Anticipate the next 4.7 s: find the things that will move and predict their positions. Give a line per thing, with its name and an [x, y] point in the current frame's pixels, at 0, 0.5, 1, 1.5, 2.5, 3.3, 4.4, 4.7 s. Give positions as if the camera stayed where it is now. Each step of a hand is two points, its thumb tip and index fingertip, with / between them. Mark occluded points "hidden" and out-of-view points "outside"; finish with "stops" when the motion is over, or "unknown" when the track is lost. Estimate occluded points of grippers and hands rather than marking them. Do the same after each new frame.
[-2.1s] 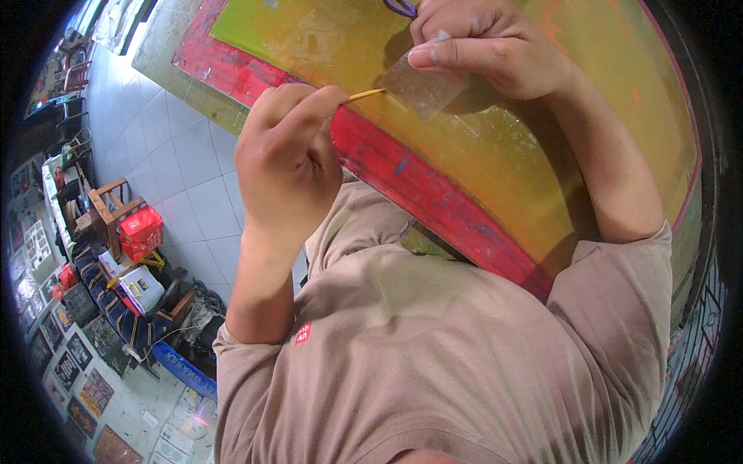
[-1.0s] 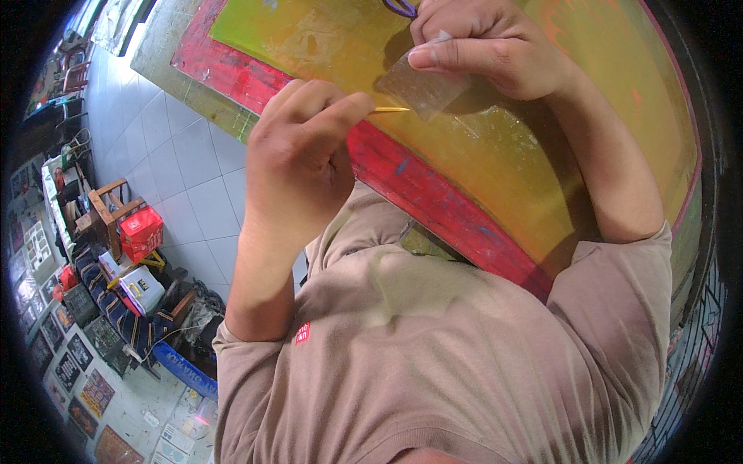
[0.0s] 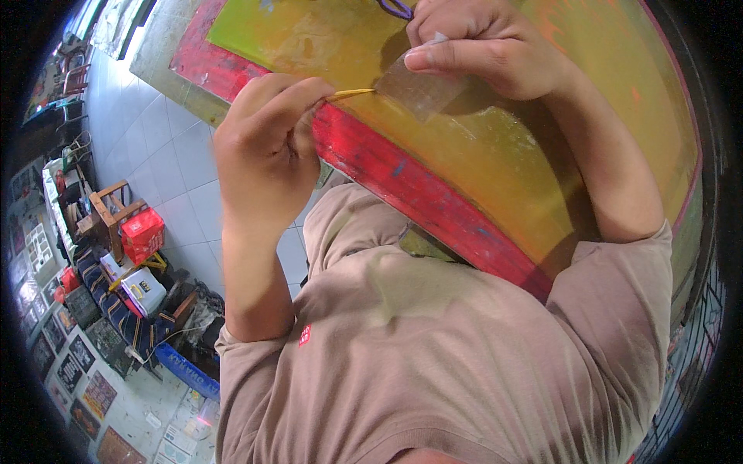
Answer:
thin yellow stick: [342, 94] [361, 107] [274, 45] [270, 48] [263, 53] stops
clear plastic film strip: [420, 85] [417, 83] [409, 86] [423, 86] [409, 82] [393, 87] [390, 76] [385, 74]
left hand: [292, 116]/[328, 88] [308, 114]/[332, 98] [290, 60]/[278, 37] [400, 80]/outside [419, 166]/[405, 9] [418, 153]/[404, 6] unknown
right hand: [411, 59]/[469, 65] [410, 59]/[468, 68] [411, 62]/[452, 50] [444, 93]/[447, 79] [421, 103]/[447, 106] [413, 105]/[453, 103] [427, 100]/[467, 100] [429, 102]/[470, 100]

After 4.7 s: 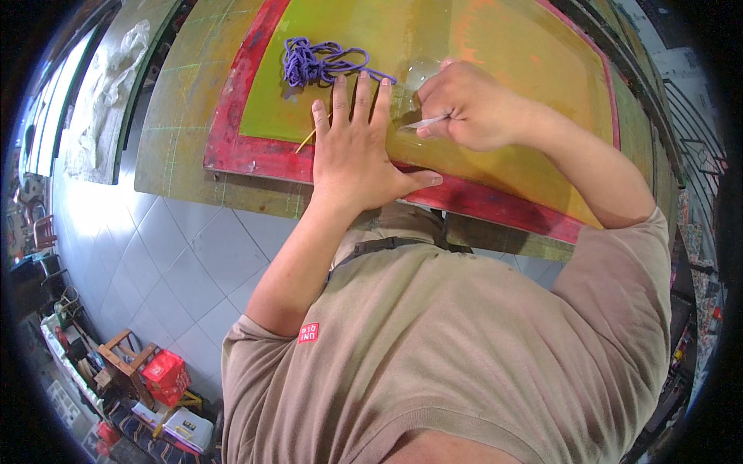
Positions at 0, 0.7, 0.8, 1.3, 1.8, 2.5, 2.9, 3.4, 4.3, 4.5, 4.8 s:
clear plastic film strip: [423, 123] [423, 117] [422, 116] [420, 107] [421, 98] [424, 85] stops
purple cord bundle: [315, 63] [315, 63] [315, 63] [315, 63] [315, 63] [315, 63] [319, 57] [505, 97] [488, 78] [483, 61] [454, 10]
right hand: [426, 137]/[447, 125] [429, 126]/[453, 122] [430, 123]/[453, 119] [435, 115]/[456, 104] [436, 104]/[459, 94] [431, 63]/[433, 54] [481, 32]/[486, 10] [521, 86]/[491, 47] outside/[508, 79] outside/[504, 49] outside

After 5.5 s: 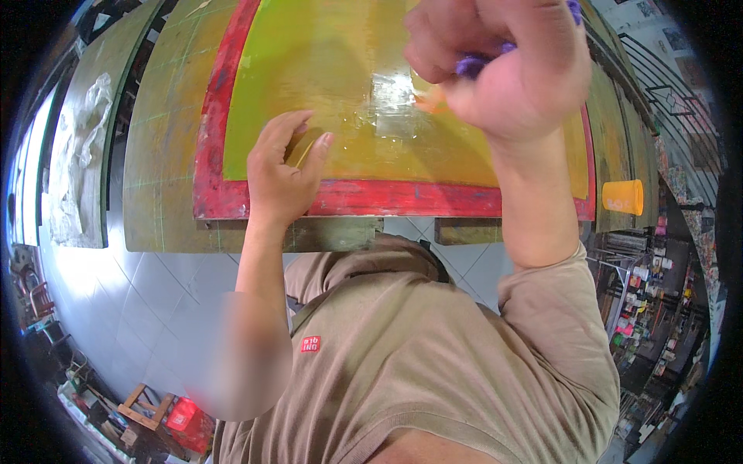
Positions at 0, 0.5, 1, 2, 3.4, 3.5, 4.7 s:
clear plastic film strip: [394, 106] [394, 106] [394, 106] [394, 106] [394, 106] [394, 106] [394, 124]
purple cord bundle: [478, 63] [522, 130] [652, 213] [652, 191] [415, 124] [416, 130] [410, 107]
left hand: [324, 138]/[310, 113] [315, 148]/[301, 121] [190, 146]/[188, 117] [284, 234]/[259, 202] [349, 160]/[326, 127] [349, 161]/[327, 127] [352, 159]/[320, 119]
right hand: outside/[461, 28] [517, 120]/[498, 115] [648, 218]/[657, 205] [652, 194]/[652, 181] [439, 123]/[431, 104] [441, 127]/[433, 106] [416, 104]/[396, 78]

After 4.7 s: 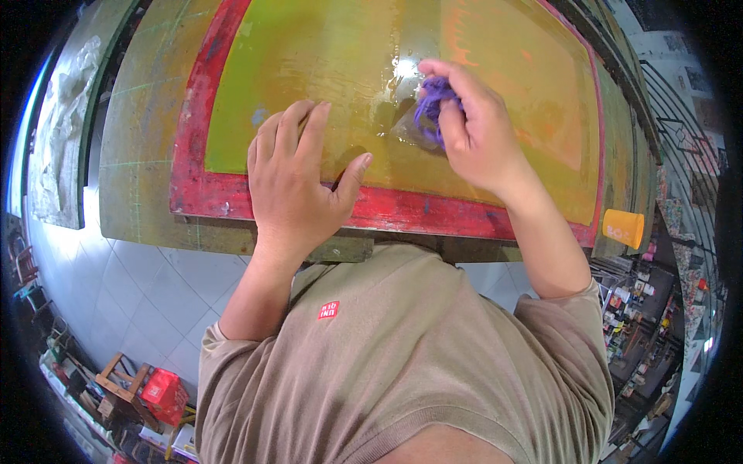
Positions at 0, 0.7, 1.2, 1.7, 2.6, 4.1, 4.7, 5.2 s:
thin yellow stick: [295, 159] [295, 159] [295, 159] [295, 159] [295, 159] [295, 159] [295, 159] [384, 158]
purple cord bundle: [434, 108] [433, 129] [446, 105] [537, 69] [444, 134] [436, 121] [444, 123] [444, 120]
left hand: [357, 157]/[325, 107] [358, 162]/[326, 110] [358, 163]/[325, 108] [356, 164]/[324, 110] [356, 161]/[326, 108] [379, 193]/[342, 94] [288, 179]/[277, 155] [357, 177]/[358, 164]
right hand: [440, 103]/[422, 71] [441, 139]/[425, 120] [444, 108]/[410, 90] [521, 56]/[509, 37] [438, 117]/[426, 119] [424, 138]/[450, 126] [420, 145]/[439, 132] [417, 144]/[437, 129]

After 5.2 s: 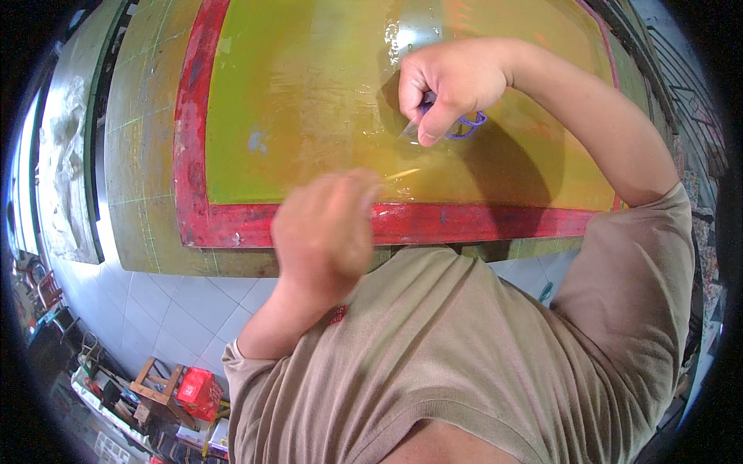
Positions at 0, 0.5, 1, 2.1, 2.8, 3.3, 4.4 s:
thin yellow stick: [392, 176] [422, 155] [429, 151] [410, 148] [428, 144] [420, 146] [400, 143]
left hand: [366, 192]/[366, 180] [418, 178]/[414, 171] [418, 172]/[421, 166] [400, 166]/[401, 158] [415, 159]/[419, 154] [409, 162]/[407, 161] [391, 162]/[390, 156]

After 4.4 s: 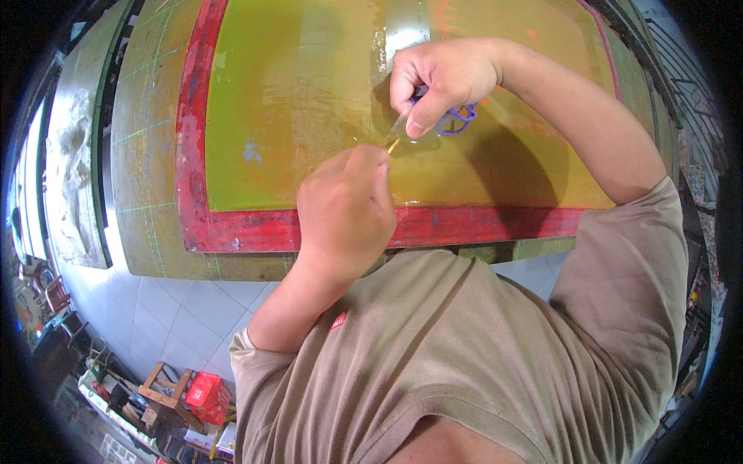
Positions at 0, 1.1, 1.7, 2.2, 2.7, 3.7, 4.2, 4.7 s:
thin yellow stick: [391, 147] [417, 149] [384, 146] [387, 144] [390, 141] [420, 145] [427, 143] [396, 143]
left hand: [383, 167]/[381, 161] [404, 164]/[401, 163] [373, 160]/[370, 160] unknown

